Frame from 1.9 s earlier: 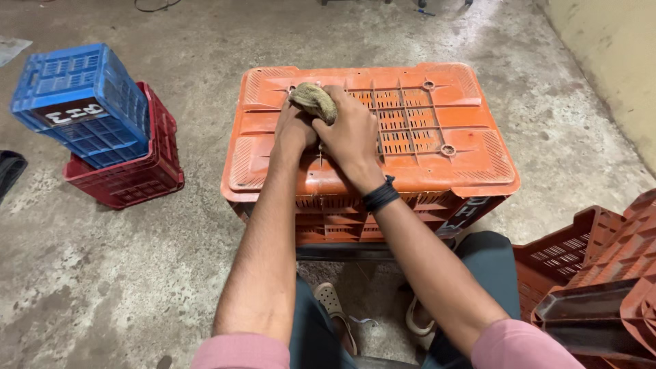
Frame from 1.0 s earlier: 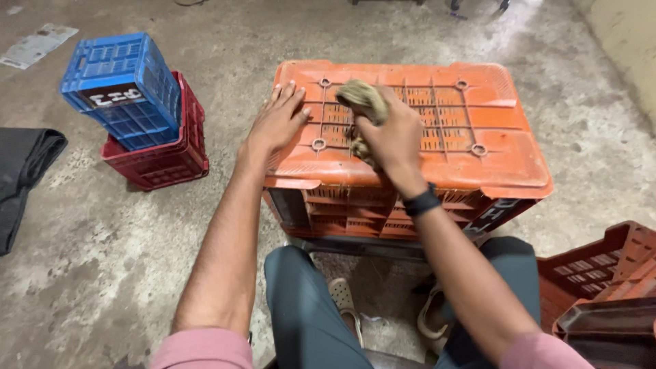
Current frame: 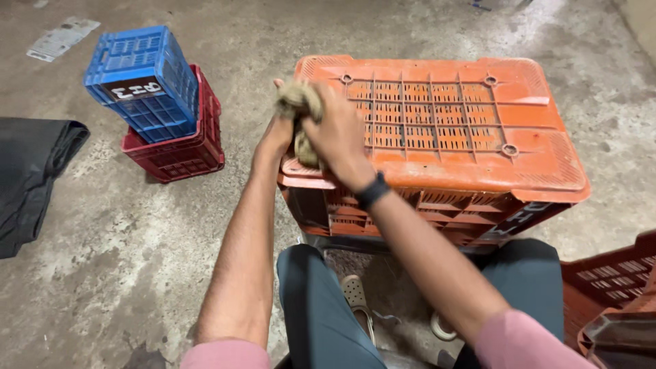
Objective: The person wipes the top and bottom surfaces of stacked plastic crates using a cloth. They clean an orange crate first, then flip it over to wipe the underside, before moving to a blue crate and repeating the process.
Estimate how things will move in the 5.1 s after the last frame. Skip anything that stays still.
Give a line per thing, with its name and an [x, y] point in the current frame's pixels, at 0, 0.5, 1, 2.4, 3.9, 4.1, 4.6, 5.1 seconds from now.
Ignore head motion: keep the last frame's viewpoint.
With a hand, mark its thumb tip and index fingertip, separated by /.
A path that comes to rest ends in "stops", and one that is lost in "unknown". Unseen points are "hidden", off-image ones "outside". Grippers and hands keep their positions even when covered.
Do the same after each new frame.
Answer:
khaki cleaning cloth: [300, 115] [314, 65] [314, 80] [332, 89] [390, 136] [383, 113] [385, 87] [454, 174]
left hand: [286, 86]/[300, 75] [322, 97]/[300, 79] [318, 95]/[296, 77] [340, 120]/[328, 100] [363, 132]/[363, 97] [362, 129]/[363, 100] [368, 123]/[364, 102] [368, 119]/[365, 95]
right hand: [305, 116]/[312, 85] [327, 60]/[330, 37] [325, 72]/[323, 52] [335, 87]/[337, 64] [398, 138]/[402, 105] [390, 104]/[394, 76] [393, 79]/[401, 56] [459, 168]/[468, 137]

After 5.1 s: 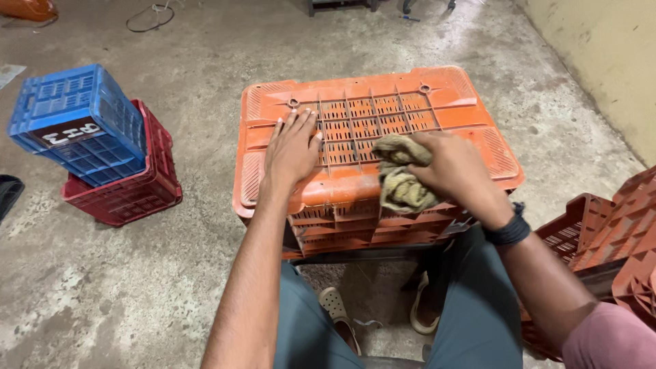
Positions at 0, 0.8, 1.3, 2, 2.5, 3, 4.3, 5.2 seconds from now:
khaki cleaning cloth: [404, 172] [303, 83] [353, 85] [417, 77] [292, 91] [426, 85] [464, 164] [329, 214]
right hand: [407, 167]/[409, 137] [305, 84]/[301, 68] [347, 71]/[351, 60] [417, 65]/[426, 46] [305, 89]/[292, 74] [430, 72]/[433, 47] [476, 164]/[485, 135] [331, 235]/[330, 216]

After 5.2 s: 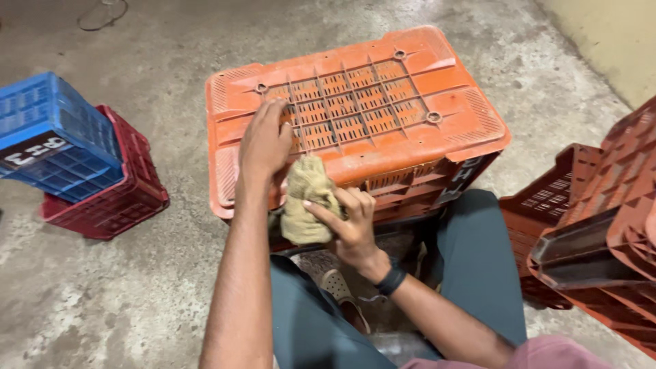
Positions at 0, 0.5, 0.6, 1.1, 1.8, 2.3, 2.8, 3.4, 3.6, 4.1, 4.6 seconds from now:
khaki cleaning cloth: [308, 201] [420, 187] [404, 187] [410, 195] [298, 220] [335, 153] [333, 123] [288, 92] [253, 107] [294, 139] [452, 85]
left hand: [284, 124]/[282, 100] [287, 123]/[283, 98] [289, 123]/[281, 98] [293, 124]/[283, 97] [294, 126]/[285, 100] [295, 129]/[281, 100] [292, 131]/[278, 99] [300, 135]/[293, 136] [296, 128]/[289, 126] [326, 173]/[316, 159] [242, 219]/[203, 208]
right hand: [314, 222]/[308, 203] [421, 193]/[436, 174] [406, 202]/[420, 181] [417, 206]/[426, 183] [315, 239]/[296, 212] [350, 126]/[353, 90] [341, 88]/[338, 60] [233, 124]/[216, 109] [208, 167]/[197, 168] [313, 139]/[274, 139] [481, 101]/[496, 74]

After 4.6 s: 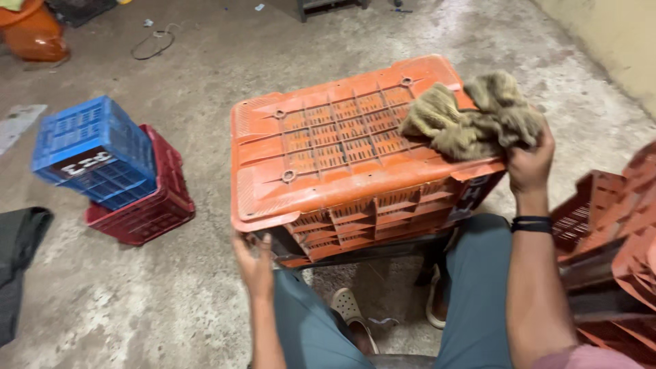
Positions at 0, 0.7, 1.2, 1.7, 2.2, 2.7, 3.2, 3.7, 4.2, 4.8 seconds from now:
orange plastic crate with white lettering: [364, 156] [363, 164] [371, 160] [355, 161] [353, 163] [357, 163] [355, 160] [355, 160] [351, 158] [350, 162]
khaki cleaning cloth: [475, 119] [465, 33] [445, 48] [439, 32] [427, 80] [435, 65] [449, 87] [449, 86] [459, 95] [451, 88]
left hand: [269, 233]/[237, 221] [205, 119]/[189, 134] [246, 126]/[214, 133] [375, 96]/[364, 77] [383, 89]/[368, 98] [410, 105]/[407, 80] [412, 103]/[406, 83] [416, 117]/[406, 86] [412, 107]/[403, 89] [414, 109]/[409, 90]
right hand: [503, 134]/[518, 110] [487, 22]/[481, 19] [456, 46]/[453, 38] [463, 40]/outside [428, 107]/[415, 64] [451, 79]/[435, 43] [462, 116]/[458, 78] [468, 95]/[459, 63] [481, 114]/[472, 77] [468, 100]/[454, 62]

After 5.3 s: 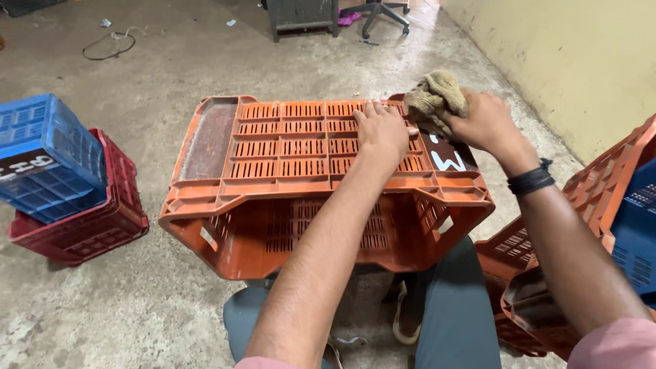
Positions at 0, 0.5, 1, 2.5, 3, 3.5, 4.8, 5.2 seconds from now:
khaki cleaning cloth: [435, 103] [460, 135] [430, 109] [385, 126] [370, 134] [390, 135] [391, 168] [349, 172]
left hand: [407, 130]/[383, 102] [397, 129]/[380, 111] [378, 132]/[388, 122] [339, 138]/[331, 103] [329, 124]/[343, 108] [318, 134]/[341, 108] [324, 128]/[342, 110] [325, 122]/[310, 104]
right hand: [439, 112]/[456, 102] [461, 144]/[490, 144] [434, 117]/[437, 104] [398, 129]/[384, 102] [366, 143]/[370, 110] [397, 137]/[397, 110] [406, 179]/[381, 149] [360, 184]/[339, 153]

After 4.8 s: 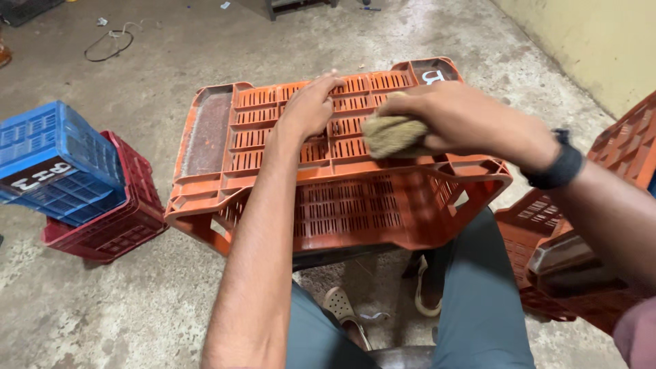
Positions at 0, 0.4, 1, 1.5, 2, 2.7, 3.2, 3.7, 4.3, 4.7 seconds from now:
khaki cleaning cloth: [395, 133] [351, 141] [417, 124] [354, 134] [381, 127] [321, 119] [414, 108] [325, 128] [347, 98] [350, 99]
left hand: [325, 100]/[342, 79] [326, 93]/[309, 76] [319, 95]/[310, 77] [320, 91]/[306, 72] [322, 99]/[292, 90] [314, 95]/[313, 79] [314, 92]/[305, 94] stops
right hand: [411, 144]/[383, 114] [363, 153]/[339, 122] [424, 122]/[391, 102] [364, 143]/[339, 111] [391, 137]/[371, 99] [321, 137]/[309, 94] [411, 121]/[402, 81] [332, 142]/[307, 105] [360, 101]/[338, 76] [362, 100]/[340, 69]

